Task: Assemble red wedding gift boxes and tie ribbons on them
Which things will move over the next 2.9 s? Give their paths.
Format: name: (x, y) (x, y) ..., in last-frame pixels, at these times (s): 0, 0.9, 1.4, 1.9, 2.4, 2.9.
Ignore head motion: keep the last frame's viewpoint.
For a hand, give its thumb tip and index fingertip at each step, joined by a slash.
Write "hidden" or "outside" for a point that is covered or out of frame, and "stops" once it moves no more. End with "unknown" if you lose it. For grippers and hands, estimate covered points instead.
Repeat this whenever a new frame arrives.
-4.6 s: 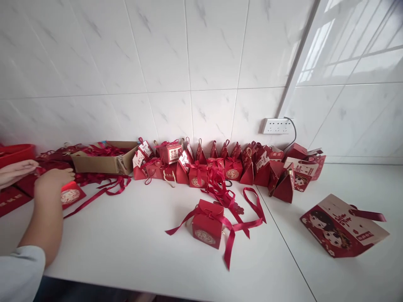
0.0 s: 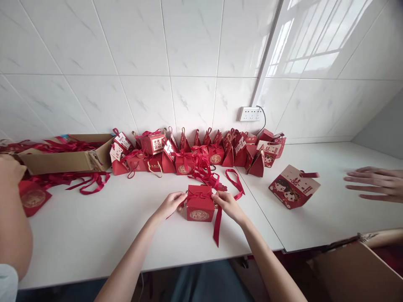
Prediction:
left hand: (189, 194)/(183, 204) (187, 201)/(184, 212) (187, 201)/(185, 213) (188, 200)/(185, 212) (187, 204)/(179, 214) (192, 193)/(184, 199)

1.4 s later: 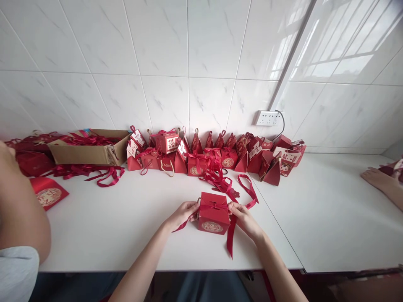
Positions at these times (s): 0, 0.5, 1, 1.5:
red gift box with gold emblem and ribbon: (213, 214) (213, 214) (214, 215) (212, 205)
left hand: (201, 204)/(197, 215) (202, 203)/(197, 215) (202, 207)/(193, 216) (206, 196)/(197, 201)
right hand: (228, 205)/(232, 216) (228, 205)/(231, 216) (230, 204)/(233, 216) (223, 195)/(228, 204)

